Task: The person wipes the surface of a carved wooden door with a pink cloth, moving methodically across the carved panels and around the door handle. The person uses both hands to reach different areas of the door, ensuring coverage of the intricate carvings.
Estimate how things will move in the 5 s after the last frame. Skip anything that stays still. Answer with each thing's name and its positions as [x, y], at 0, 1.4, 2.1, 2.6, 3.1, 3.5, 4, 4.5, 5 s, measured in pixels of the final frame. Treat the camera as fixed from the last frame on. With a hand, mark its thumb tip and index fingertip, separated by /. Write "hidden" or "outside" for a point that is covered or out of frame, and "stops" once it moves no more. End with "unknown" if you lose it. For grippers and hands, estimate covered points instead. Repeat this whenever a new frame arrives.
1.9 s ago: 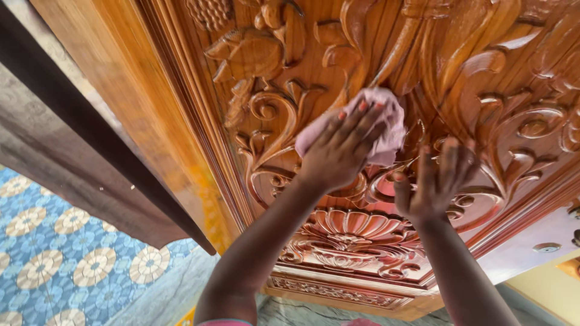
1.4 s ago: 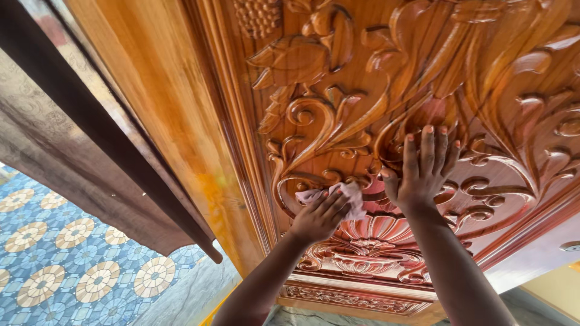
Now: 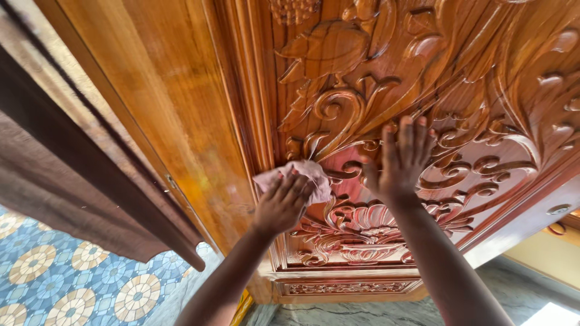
pink cloth: [295, 182] [208, 145] [241, 198] [195, 149] [178, 138] [217, 210] [197, 157] [222, 110] [260, 214]
left hand: [309, 198]/[312, 177] [244, 158]/[231, 132] [270, 206]/[260, 190] [236, 157]/[216, 133] [213, 144]/[194, 125] [243, 215]/[228, 205] [235, 168]/[215, 142] [257, 120]/[236, 83] [284, 220]/[273, 206]
right hand: [367, 154]/[390, 124] [290, 166]/[303, 139] [290, 165]/[303, 141] [291, 166]/[303, 142] [290, 165]/[303, 140] [291, 165]/[304, 140] [293, 165]/[306, 140] stops

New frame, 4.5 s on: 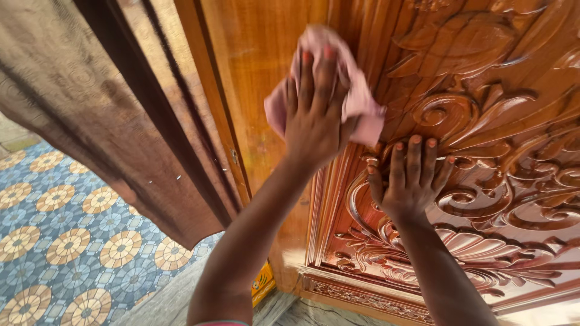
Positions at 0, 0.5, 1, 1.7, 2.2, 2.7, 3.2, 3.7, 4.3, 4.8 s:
pink cloth: [324, 91] [315, 204] [343, 123] [365, 209] [446, 149] [447, 179] [436, 214] outside [534, 201] [543, 218]
left hand: [359, 108]/[349, 63] [338, 216]/[330, 200] [375, 146]/[361, 109] [381, 227]/[385, 211] [468, 191]/[480, 160] [472, 206]/[485, 185] [458, 237]/[464, 209] outside [549, 225]/[575, 206] [550, 240]/[579, 223]
right hand: [374, 166]/[398, 143] [378, 168]/[400, 144] [419, 179]/[444, 153] [473, 177]/[519, 152] [508, 204]/[538, 169] outside outside outside outside outside

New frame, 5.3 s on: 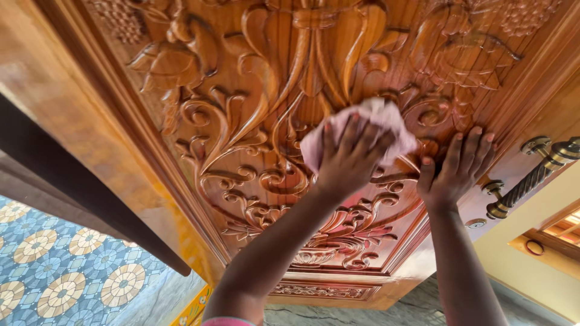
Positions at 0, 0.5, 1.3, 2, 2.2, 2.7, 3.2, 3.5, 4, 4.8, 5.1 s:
pink cloth: [359, 133] [357, 183] [462, 127] [442, 121] [446, 127] [427, 173] [421, 203] [473, 151] [469, 130] [446, 208] [537, 196]
left hand: [384, 157]/[390, 133] [364, 203]/[373, 187] [467, 158]/[483, 120] [380, 163]/[382, 138] [383, 174]/[380, 138] [376, 171]/[374, 134] [381, 162]/[378, 132] [381, 157]/[379, 129] [371, 153]/[365, 124] [375, 155]/[363, 126] [453, 185]/[453, 156]
right hand: [429, 157]/[460, 132] [426, 157]/[452, 134] [449, 169]/[464, 123] [393, 132]/[440, 99] [405, 133]/[440, 105] [394, 181]/[414, 161] [410, 210]/[430, 191] [454, 163]/[488, 139] [436, 142]/[466, 115] [435, 224]/[444, 202] [525, 206]/[557, 184]

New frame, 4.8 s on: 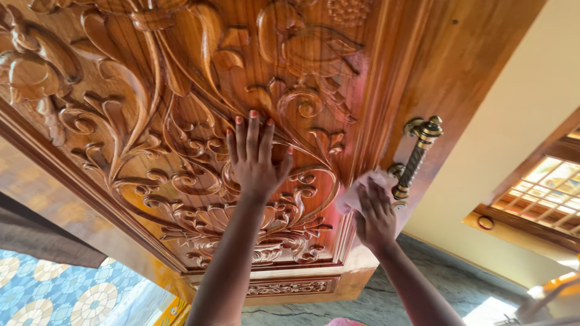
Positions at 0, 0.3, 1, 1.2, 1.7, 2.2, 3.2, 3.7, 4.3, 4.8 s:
pink cloth: [367, 192] [425, 171] [404, 176] [412, 199] [453, 133] [465, 100] [474, 90] [413, 197] [465, 126] [426, 175]
left hand: [289, 149]/[272, 123] [366, 170]/[359, 142] [374, 166]/[364, 134] [373, 167]/[364, 135] [371, 168]/[362, 136] [370, 164]/[361, 133] [368, 164]/[362, 136] [366, 163]/[362, 136] [374, 161]/[367, 134] [370, 158]/[365, 132]
right hand: [359, 209]/[364, 187] [417, 181]/[439, 158] [411, 183]/[413, 173] [419, 199]/[420, 191] [424, 149]/[448, 124] [434, 120]/[459, 94] [461, 97]/[510, 74] [410, 198]/[427, 188] [437, 148]/[460, 123] [403, 187]/[415, 170]

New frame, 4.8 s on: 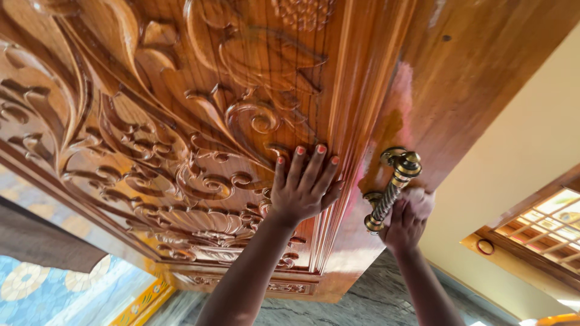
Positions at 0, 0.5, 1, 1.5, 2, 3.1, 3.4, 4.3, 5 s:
pink cloth: [412, 204] [340, 226] [328, 158] [329, 157] [326, 211] [300, 185] [304, 219] [234, 148] [262, 209]
left hand: [341, 185]/[335, 156] [324, 197]/[322, 166] [234, 178]/[229, 152] [236, 180]/[233, 157] [233, 180]/[232, 157] [230, 187]/[218, 163] [228, 184]/[214, 163] [139, 180]/[120, 156] [137, 184]/[126, 160]
right hand: [385, 213]/[401, 196] [326, 241]/[335, 221] [297, 164]/[332, 145] [297, 164]/[322, 136] [307, 214]/[324, 196] [276, 188]/[292, 167] [283, 219]/[300, 206] [205, 158]/[222, 127] [243, 215]/[265, 203]

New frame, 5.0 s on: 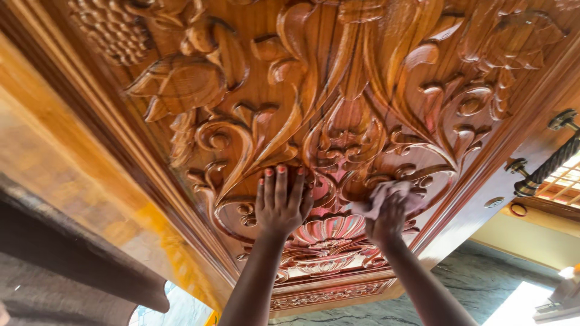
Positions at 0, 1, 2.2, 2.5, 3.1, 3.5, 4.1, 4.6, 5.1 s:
pink cloth: [388, 197] [357, 174] [328, 146] [327, 185] [311, 217] [279, 164] [305, 209] [258, 187] [238, 183]
left hand: [309, 191]/[300, 168] [308, 203]/[291, 186] [299, 226]/[275, 193] [242, 213]/[212, 194] [240, 206]/[219, 181] [236, 211]/[214, 183] [234, 209]/[208, 184] [157, 198]/[118, 175] [157, 201]/[121, 178]
right hand: [367, 209]/[389, 191] [335, 188]/[353, 164] [289, 169]/[308, 130] [307, 199]/[314, 174] [297, 236]/[294, 212] [247, 186]/[264, 148] [292, 226]/[289, 208] [231, 214]/[233, 170] [200, 214]/[198, 176]

